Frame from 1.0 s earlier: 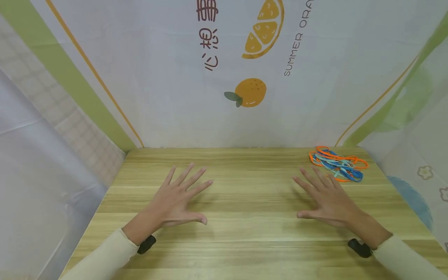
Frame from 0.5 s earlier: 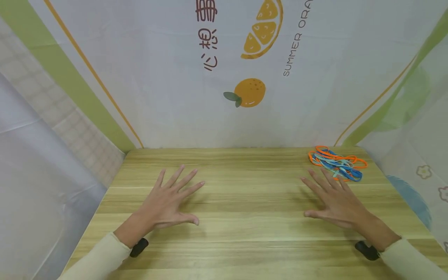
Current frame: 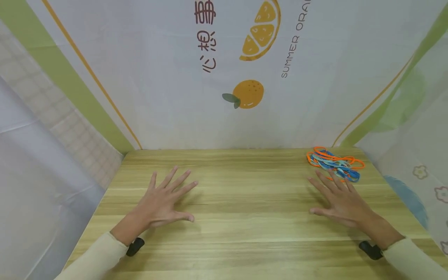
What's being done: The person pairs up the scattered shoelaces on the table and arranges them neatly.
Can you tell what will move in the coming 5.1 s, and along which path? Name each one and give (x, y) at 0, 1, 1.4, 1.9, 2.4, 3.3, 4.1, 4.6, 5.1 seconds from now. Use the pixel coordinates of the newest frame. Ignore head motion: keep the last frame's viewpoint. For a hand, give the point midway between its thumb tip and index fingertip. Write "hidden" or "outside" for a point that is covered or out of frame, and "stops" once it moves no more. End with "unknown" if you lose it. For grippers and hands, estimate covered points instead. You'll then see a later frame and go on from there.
tangled bunch of shoelaces: (335, 164) (335, 164) (335, 164) (335, 164) (333, 163) (319, 164) (295, 180) (283, 195) (265, 209)
left hand: (192, 200) (183, 184) (202, 169) (238, 164) (269, 158) (281, 171) (276, 180) (268, 197) (253, 214)
right hand: (306, 193) (324, 184) (331, 167) (335, 162) (346, 160) (323, 170) (300, 188) (287, 201) (274, 215)

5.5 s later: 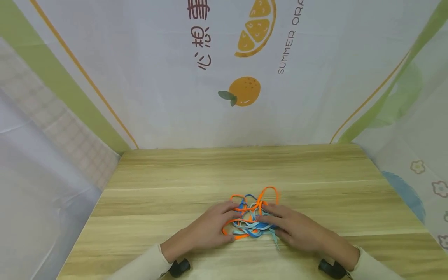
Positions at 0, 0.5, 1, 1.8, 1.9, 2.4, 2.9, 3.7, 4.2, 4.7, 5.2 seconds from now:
tangled bunch of shoelaces: (251, 219) (241, 227) (244, 229) (253, 230) (255, 230) (253, 227) (251, 229) (245, 233) (239, 232) stops
blue shoelace: hidden hidden (260, 232) (261, 234) (261, 233) (260, 236) (257, 230) (255, 222) (255, 215) (256, 208) (261, 201)
left hand: (235, 226) (222, 235) (217, 239) (247, 230) (251, 230) (257, 241) (252, 236) (239, 222) (232, 217) (223, 212) (217, 209)
right hand: (264, 225) (254, 232) (268, 230) (269, 236) (267, 236) (258, 241) (256, 236) (265, 225) (273, 219) (285, 209) (299, 199)

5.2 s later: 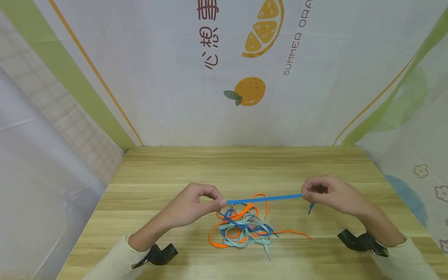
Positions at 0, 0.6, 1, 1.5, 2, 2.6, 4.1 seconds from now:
blue shoelace: (264, 199) (264, 190) (262, 184) (259, 180) (258, 176) (257, 172) (254, 160)
left hand: (221, 206) (208, 200) (195, 191) (182, 181) (173, 178) (166, 173) (173, 161)
right hand: (302, 199) (322, 188) (330, 185) (333, 184) (338, 180) (343, 177) (329, 163)

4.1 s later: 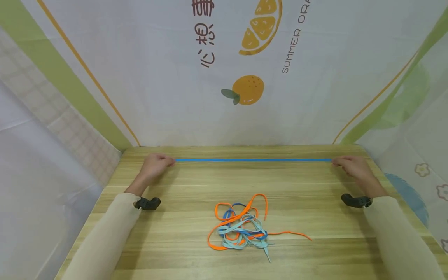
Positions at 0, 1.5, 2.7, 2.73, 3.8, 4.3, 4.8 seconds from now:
blue shoelace: (230, 212) (230, 212) (230, 212) (230, 212) (230, 212) (239, 209) (240, 206)
left hand: (171, 161) (176, 165) (218, 182) (220, 183) (229, 206) (231, 212) (237, 203)
right hand: (329, 162) (321, 166) (278, 175) (275, 176) (242, 205) (243, 207) (243, 200)

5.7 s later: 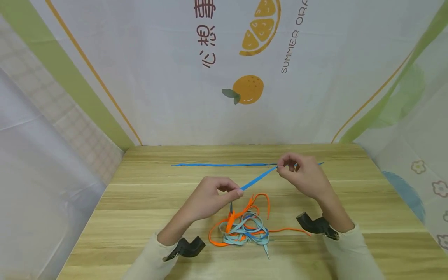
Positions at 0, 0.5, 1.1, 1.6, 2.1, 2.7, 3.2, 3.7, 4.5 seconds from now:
blue shoelace: (258, 180) (265, 178) (269, 179) (272, 174) (264, 159) (254, 157) (254, 159) (251, 163) (249, 168)
left hand: (239, 195) (241, 200) (237, 202) (226, 192) (194, 166) (170, 157) (169, 159) (172, 163) (172, 167)
right hand: (276, 169) (298, 157) (321, 153) (337, 154) (345, 157) (342, 158) (337, 159) (330, 164) (321, 166)

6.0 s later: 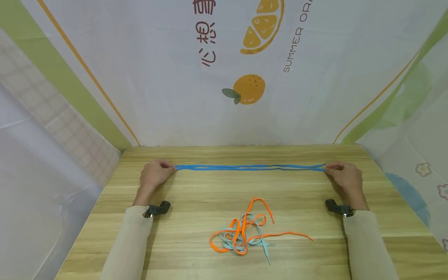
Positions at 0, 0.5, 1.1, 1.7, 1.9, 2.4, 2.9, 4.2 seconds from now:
orange shoelace: (244, 219) (244, 219) (244, 219) (244, 219) (244, 219) (248, 215) (249, 212) (256, 200)
left hand: (169, 169) (169, 163) (191, 164) (232, 197) (239, 207) (241, 222) (238, 221) (246, 210)
right hand: (325, 168) (329, 163) (308, 158) (274, 177) (267, 183) (264, 191) (257, 199) (269, 189)

